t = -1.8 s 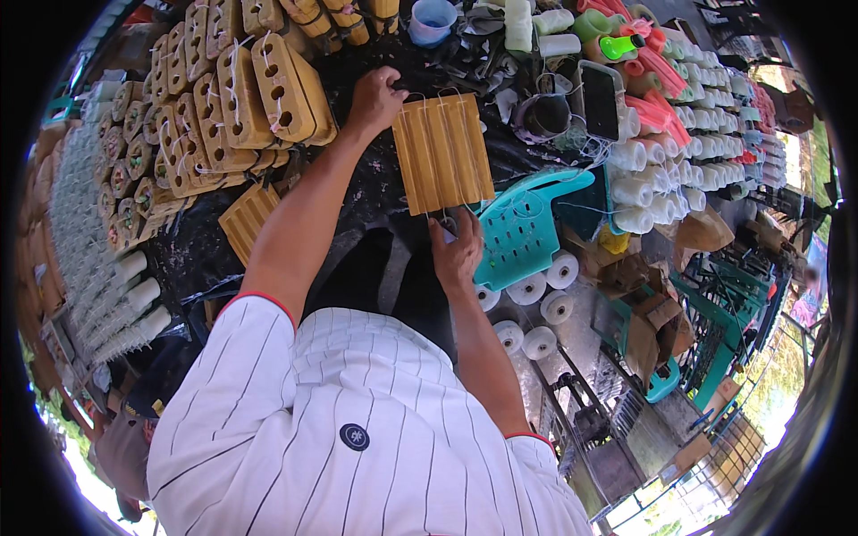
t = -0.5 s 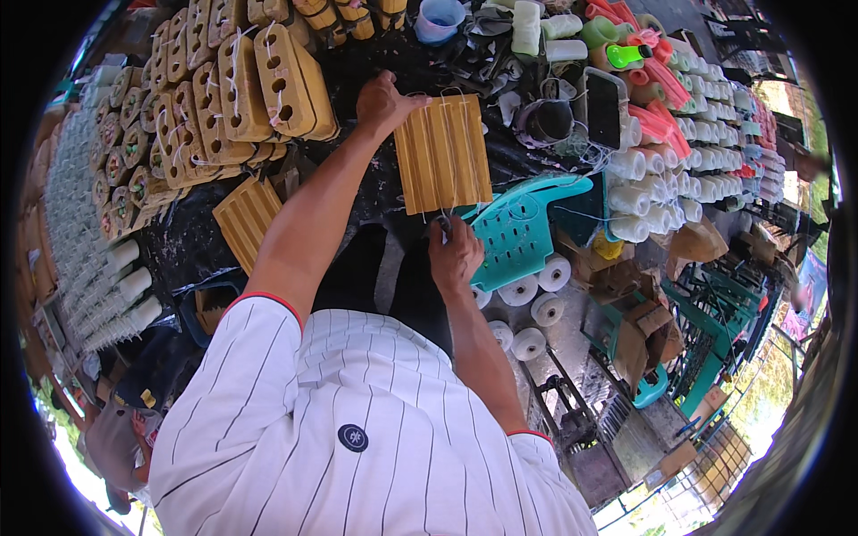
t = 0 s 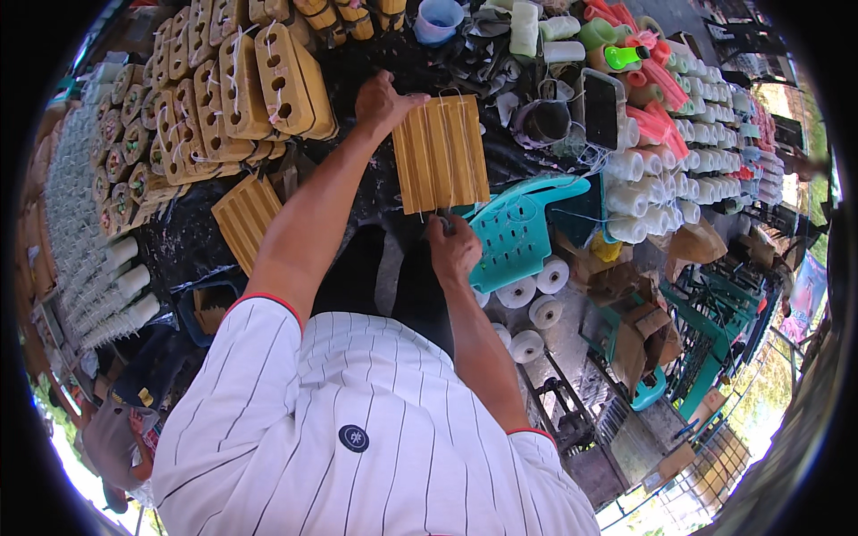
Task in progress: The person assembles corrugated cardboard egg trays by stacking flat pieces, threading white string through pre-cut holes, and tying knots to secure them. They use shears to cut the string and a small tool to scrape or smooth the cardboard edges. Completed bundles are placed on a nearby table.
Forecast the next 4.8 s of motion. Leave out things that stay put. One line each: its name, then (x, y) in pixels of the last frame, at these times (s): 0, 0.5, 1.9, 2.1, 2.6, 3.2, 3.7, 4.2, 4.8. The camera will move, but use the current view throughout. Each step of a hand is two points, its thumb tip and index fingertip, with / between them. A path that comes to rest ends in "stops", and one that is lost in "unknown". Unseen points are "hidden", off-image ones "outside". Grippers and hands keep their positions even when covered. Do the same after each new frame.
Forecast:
grooved yellow mold half with strings: (440, 153) (445, 154) (400, 153) (400, 153) (400, 153) (400, 153) (421, 142) (390, 200) (348, 230)
grooved yellow mold half: (247, 220) (247, 220) (252, 268) (229, 293) (508, 239) (449, 152) (446, 152) (430, 203) (379, 230)
left hand: (429, 100)/(390, 76) (442, 104)/(402, 70) (265, 303)/(266, 293) (254, 334)/(252, 320) (441, 271)/(428, 247) (426, 173)/(409, 178) (427, 176)/(409, 174) (426, 231)/(396, 193) (376, 269)/(364, 238)
right hand: (442, 216)/(444, 225) (456, 211)/(458, 213) (290, 265)/(293, 234) (337, 318)/(322, 306) (496, 213)/(453, 198) (462, 144)/(486, 144) (456, 146)/(485, 147) (448, 201)/(451, 188) (417, 208)/(407, 209)

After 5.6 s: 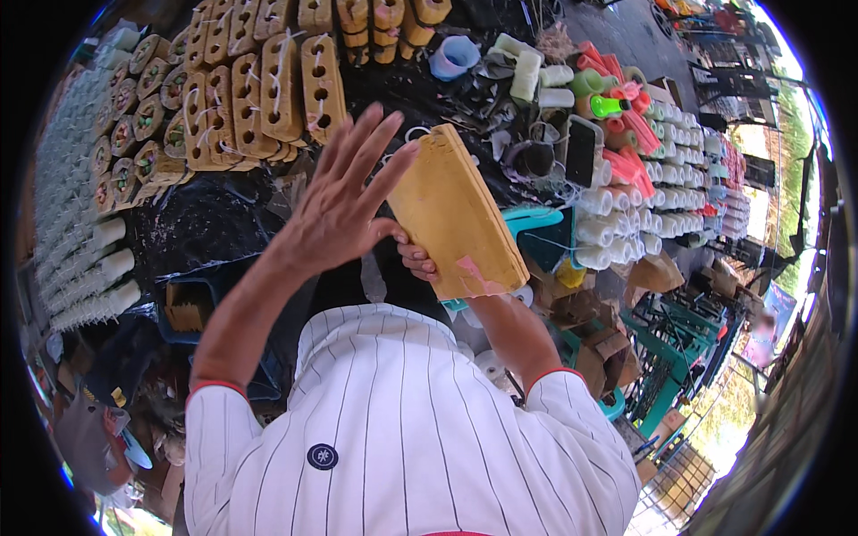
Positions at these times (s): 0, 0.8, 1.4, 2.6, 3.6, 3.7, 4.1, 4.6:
grooved yellow mold half with strings: (453, 214) (365, 281) (296, 325) (241, 308) stops
grooved yellow mold half: (475, 201) (381, 285) (326, 297) (315, 269) stops
flat metal scraper: (308, 199) (308, 199) (295, 203) (287, 250) (291, 252) (294, 234) (299, 241) (290, 241)
left hand: (390, 216)/(423, 150) (343, 331)/(339, 298) (331, 338)/(324, 313) (316, 293)/(319, 274) stops
right hand: (443, 220)/(412, 228) (349, 239)/(351, 215) (330, 214)/(295, 192) (307, 244)/(294, 229) (312, 252)/(298, 234) (317, 242)/(303, 223) (321, 247)/(307, 226) (310, 242)/(301, 229)

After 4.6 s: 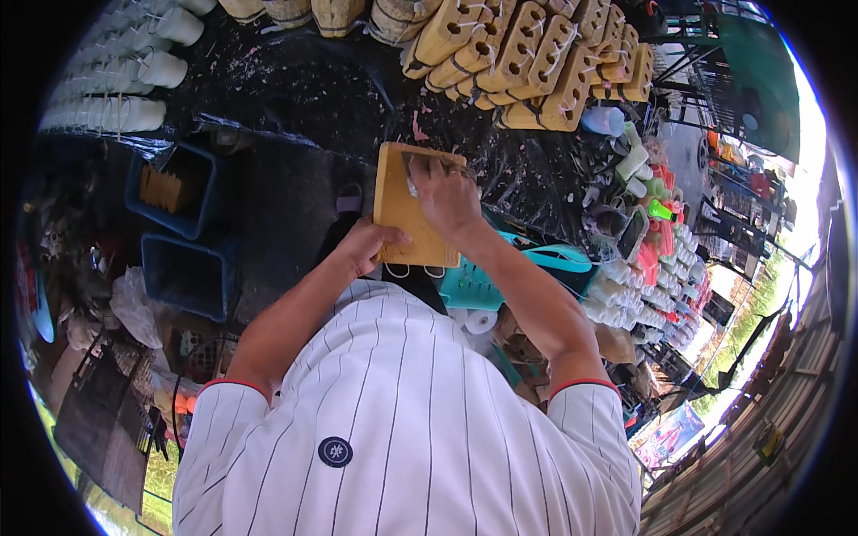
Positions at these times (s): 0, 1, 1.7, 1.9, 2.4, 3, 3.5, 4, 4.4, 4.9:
grooved yellow mold half with strings: (413, 208) (417, 205) (414, 210) (416, 206) (410, 213) (379, 191) (372, 187) (382, 191) (384, 188) (266, 202)
grooved yellow mold half: (413, 210) (417, 208) (414, 212) (416, 209) (413, 216) (379, 194) (369, 189) (377, 193) (379, 191) (262, 204)
flat metal scraper: (424, 170) (440, 162) (458, 176) (470, 196) (476, 196) (465, 241) (440, 225) (443, 237) (428, 228) (475, 135)
left hand: (404, 238)/(407, 220) (406, 235)/(409, 221) (399, 241)/(401, 224) (401, 237)/(404, 219) (379, 238)/(390, 231) (363, 228)/(366, 209) (367, 218)/(367, 198) (392, 228)/(379, 203) (395, 230)/(381, 206) (280, 246)/(261, 221)
right hand: (425, 182)/(423, 165) (440, 180)/(437, 161) (465, 186)/(466, 170) (473, 197)/(472, 175) (481, 215)/(475, 183) (472, 260)/(462, 229) (445, 245)/(436, 218) (443, 258)/(442, 236) (438, 241)/(438, 225) (456, 142)/(458, 147)

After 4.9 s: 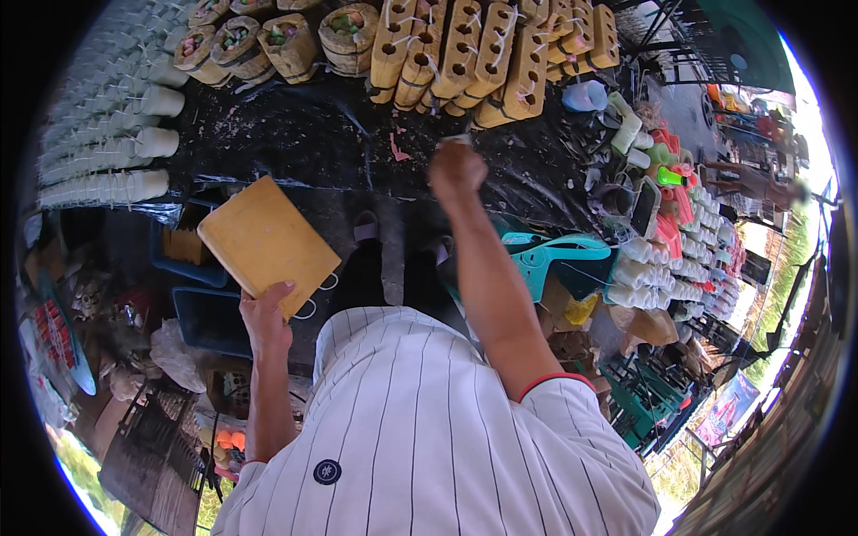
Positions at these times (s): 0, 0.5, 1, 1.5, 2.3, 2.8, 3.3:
grooved yellow mold half with strings: (268, 247) (246, 272) (325, 268) (485, 255) (487, 217) (473, 192) (535, 187)
grooved yellow mold half: (265, 249) (244, 275) (333, 278) (493, 247) (496, 222) (480, 203) (533, 197)
flat metal scraper: (456, 143) (348, 147) (275, 120) stops
black rubber band: hidden hidden hidden hidden (566, 135) (522, 193) (540, 198)
left hand: (287, 284)/(268, 264) (263, 314)/(246, 295) (288, 316)/(289, 284) (492, 238)/(531, 200) (482, 263)/(467, 227) (446, 233)/(442, 193) (491, 198)/(505, 175)
right hand: (440, 154)/(444, 158) (348, 151)/(352, 147) (353, 272)/(353, 190) (492, 283)/(501, 256) (565, 135)/(569, 136) (533, 206)/(540, 203) (533, 197)/(541, 189)

